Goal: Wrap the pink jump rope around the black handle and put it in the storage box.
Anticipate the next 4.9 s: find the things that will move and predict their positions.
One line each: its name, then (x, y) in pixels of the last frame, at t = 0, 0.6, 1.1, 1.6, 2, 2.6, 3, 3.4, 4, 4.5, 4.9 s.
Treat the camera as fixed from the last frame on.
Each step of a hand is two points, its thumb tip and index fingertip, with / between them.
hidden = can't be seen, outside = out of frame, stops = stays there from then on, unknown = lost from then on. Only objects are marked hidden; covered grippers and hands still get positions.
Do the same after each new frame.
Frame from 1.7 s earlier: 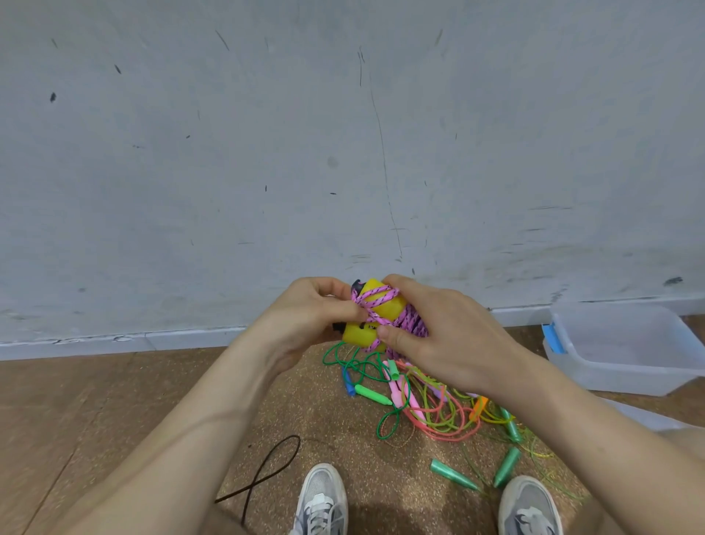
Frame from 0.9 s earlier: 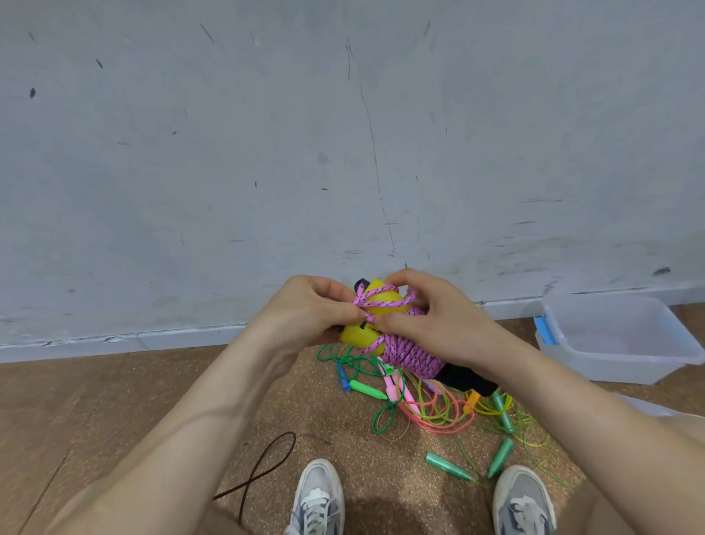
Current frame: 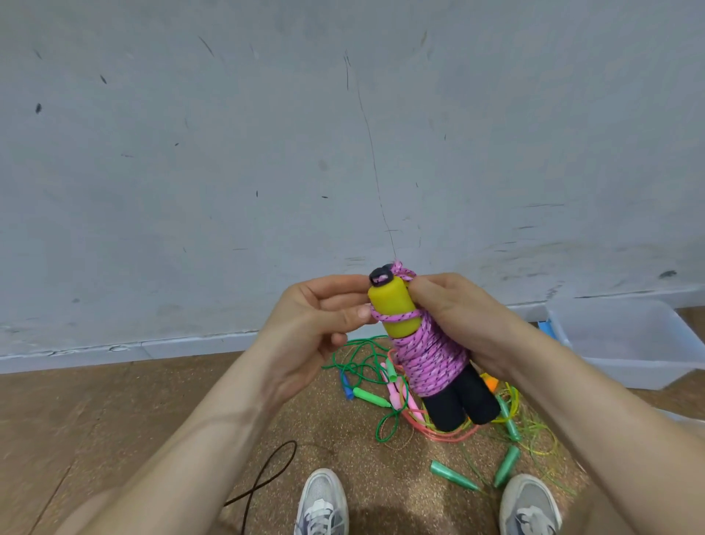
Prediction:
pink jump rope with black and yellow handles: (427, 353) (422, 357) (415, 347) (422, 359) (443, 342) (449, 370) (407, 360) (432, 368) (480, 340) (697, 298) (690, 329)
left hand: (372, 317)/(374, 286) (396, 315)/(391, 290) (400, 297)/(391, 287) (388, 310)/(398, 312) (394, 301)/(406, 311) (413, 305)/(414, 299) (369, 305)/(369, 307) (380, 315)/(376, 320) (398, 312)/(401, 302) (599, 254)/(572, 256) (582, 334)/(587, 336)
right hand: (397, 294)/(392, 313) (392, 286)/(369, 300) (405, 293)/(375, 284) (409, 305)/(376, 292) (411, 316)/(398, 293) (411, 283)/(389, 308) (432, 265)/(413, 325) (404, 351)/(401, 362) (447, 349)/(460, 355) (667, 336)/(621, 312) (679, 359)/(682, 343)

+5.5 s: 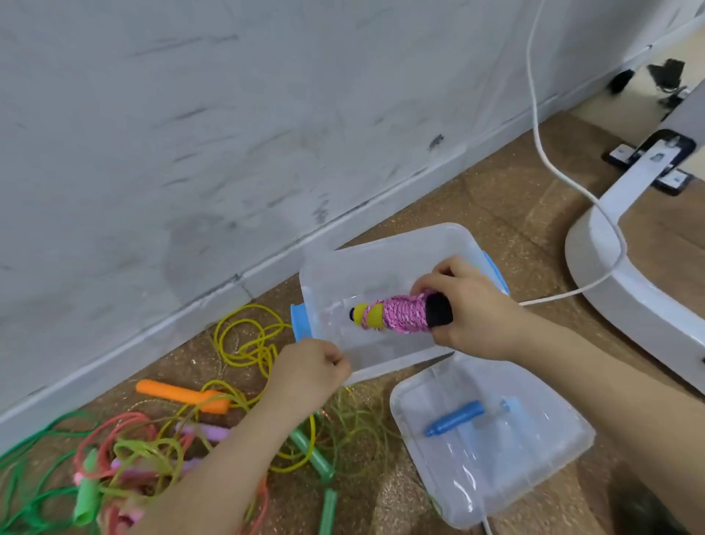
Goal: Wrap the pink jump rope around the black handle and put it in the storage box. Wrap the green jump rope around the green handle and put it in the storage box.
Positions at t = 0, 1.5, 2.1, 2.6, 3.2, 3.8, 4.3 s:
pink jump rope with black and yellow handles: (402, 313) (359, 312) (367, 320) stops
green jump rope with green handles: (39, 485) (39, 485) (39, 485) outside hidden hidden hidden
tangle of red and yellow-green jump ropes with pink and purple handles: (149, 463) (149, 463) (149, 463) (162, 527) outside outside outside
clear plastic storage box with blue latches: (397, 300) (396, 306) (378, 324) stops
left hand: (345, 357)/(338, 373) (348, 368)/(327, 361) (75, 523)/(92, 513) outside unknown
right hand: (431, 331)/(411, 295) (369, 318)/(376, 313) (206, 472)/(177, 440) outside/(53, 523) unknown

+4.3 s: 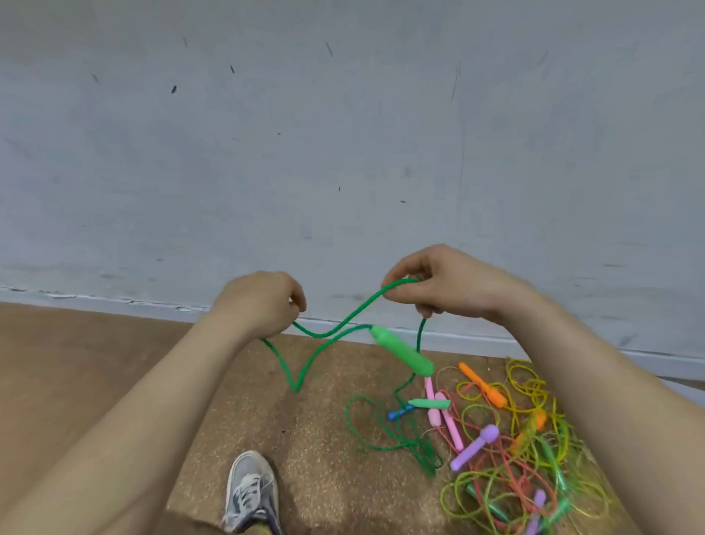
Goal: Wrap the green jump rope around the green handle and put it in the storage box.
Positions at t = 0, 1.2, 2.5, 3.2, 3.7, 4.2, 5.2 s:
green jump rope with green handles: (369, 331) (351, 326) (366, 336) (380, 446) (423, 451) (386, 455) (377, 447)
left hand: (286, 301)/(306, 303) (351, 279)/(387, 334) (379, 345)/(364, 339) (346, 330)/(356, 344) (321, 388)/(323, 416) (404, 379)/(406, 385) (276, 321)/(293, 318)
right hand: (384, 291)/(385, 297) (380, 230)/(370, 248) (359, 232)/(360, 244) (386, 321)/(381, 349) (424, 323)/(421, 341) (383, 326)/(365, 339) (341, 469)/(318, 421)

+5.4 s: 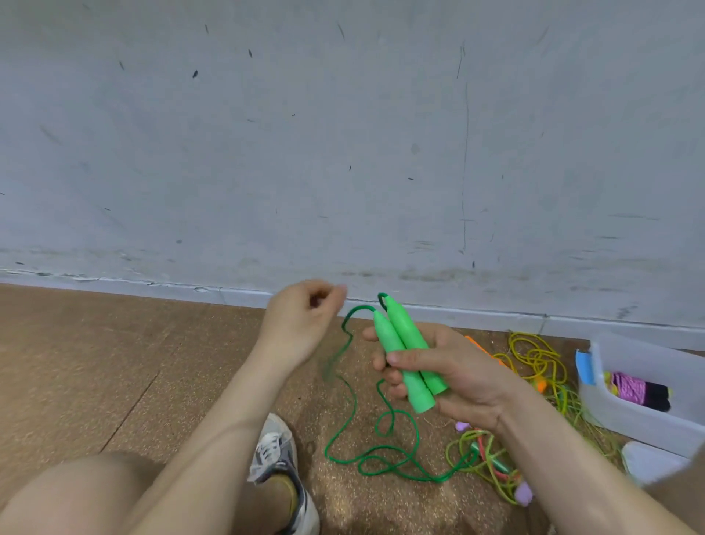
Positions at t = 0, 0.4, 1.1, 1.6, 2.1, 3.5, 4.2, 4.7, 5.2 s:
green jump rope with green handles: (408, 355) (416, 309) (427, 250) (438, 259) (434, 300) (448, 263) (427, 310) (425, 303) (453, 256)
left hand: (341, 285)/(343, 305) (420, 245)/(382, 279) (393, 217)/(412, 219) (406, 280)/(421, 269) (442, 294)/(441, 277) (427, 297)/(431, 286) (420, 299)/(423, 297) (416, 287)/(422, 271) (430, 275)/(442, 285)
right hand: (384, 364)/(359, 341) (395, 310)/(381, 307) (420, 253)/(403, 263) (434, 288)/(438, 281) (413, 316)/(428, 306) (441, 269)/(466, 282) (423, 323)/(440, 316) (417, 311)/(423, 321) (451, 237)/(451, 274)

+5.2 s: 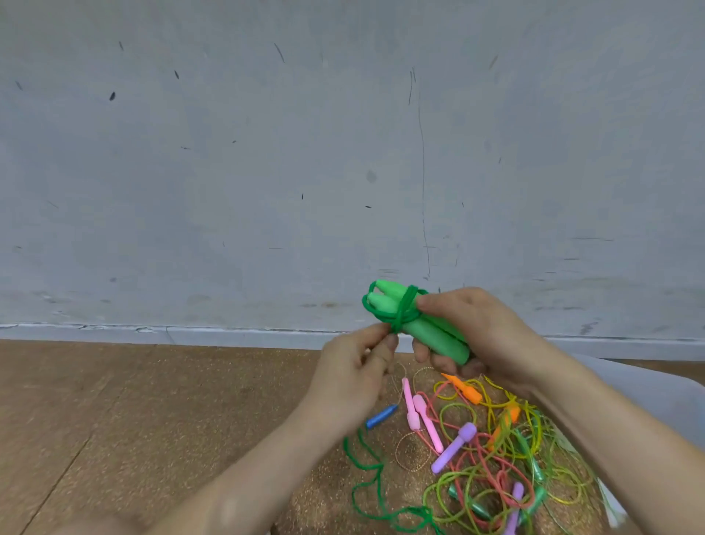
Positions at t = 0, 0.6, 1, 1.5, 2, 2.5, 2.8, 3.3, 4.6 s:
green jump rope with green handles: (413, 317) (373, 354) (381, 363) (379, 390) (404, 308) (393, 320) (374, 368) (371, 381) (374, 385)
left hand: (390, 336)/(403, 351) (346, 439)/(354, 423) (370, 355)/(372, 334) (363, 347)/(369, 351) (405, 343)/(414, 341) (369, 399)/(393, 354) (375, 355)/(371, 352) (375, 353)/(368, 357) (373, 361)/(375, 357)
right hand: (409, 297)/(412, 341) (376, 331)/(402, 344) (369, 337)/(402, 336) (371, 330)/(398, 354) (424, 276)/(429, 298) (397, 299)/(417, 306) (367, 336)/(388, 335) (371, 331)/(383, 351) (365, 323)/(390, 339)

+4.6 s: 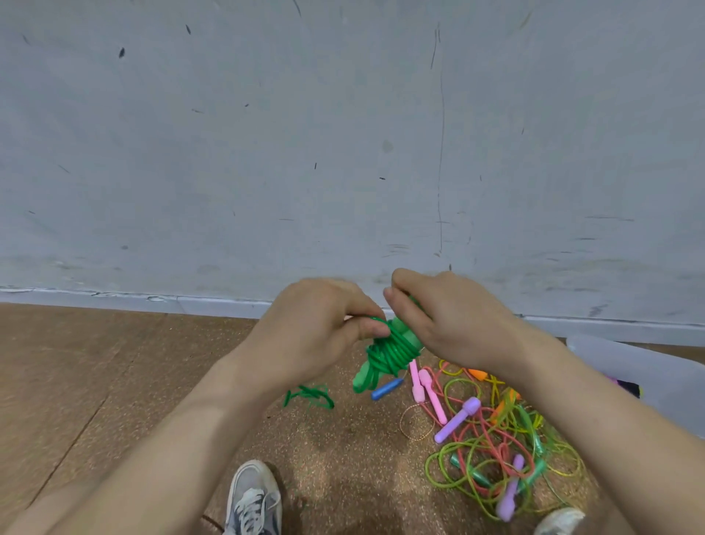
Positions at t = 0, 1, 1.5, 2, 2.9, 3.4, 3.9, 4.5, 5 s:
green jump rope with green handles: (392, 349) (416, 290) (414, 328) (391, 358) (407, 301) (407, 312) (416, 308) (395, 367) (409, 284)
left hand: (392, 324)/(394, 321) (442, 326)/(441, 338) (387, 347)/(406, 351) (398, 333)/(389, 319) (428, 354)/(434, 337) (410, 325)/(391, 328) (413, 327)/(390, 330) (393, 322)/(396, 330) (413, 328)/(426, 352)
right hand: (385, 288)/(409, 305) (455, 244)/(448, 262) (423, 287)/(434, 304) (385, 289)/(406, 304) (448, 253)/(442, 265) (403, 278)/(415, 292) (400, 291)/(413, 297) (394, 312)/(398, 323) (433, 249)/(431, 260)

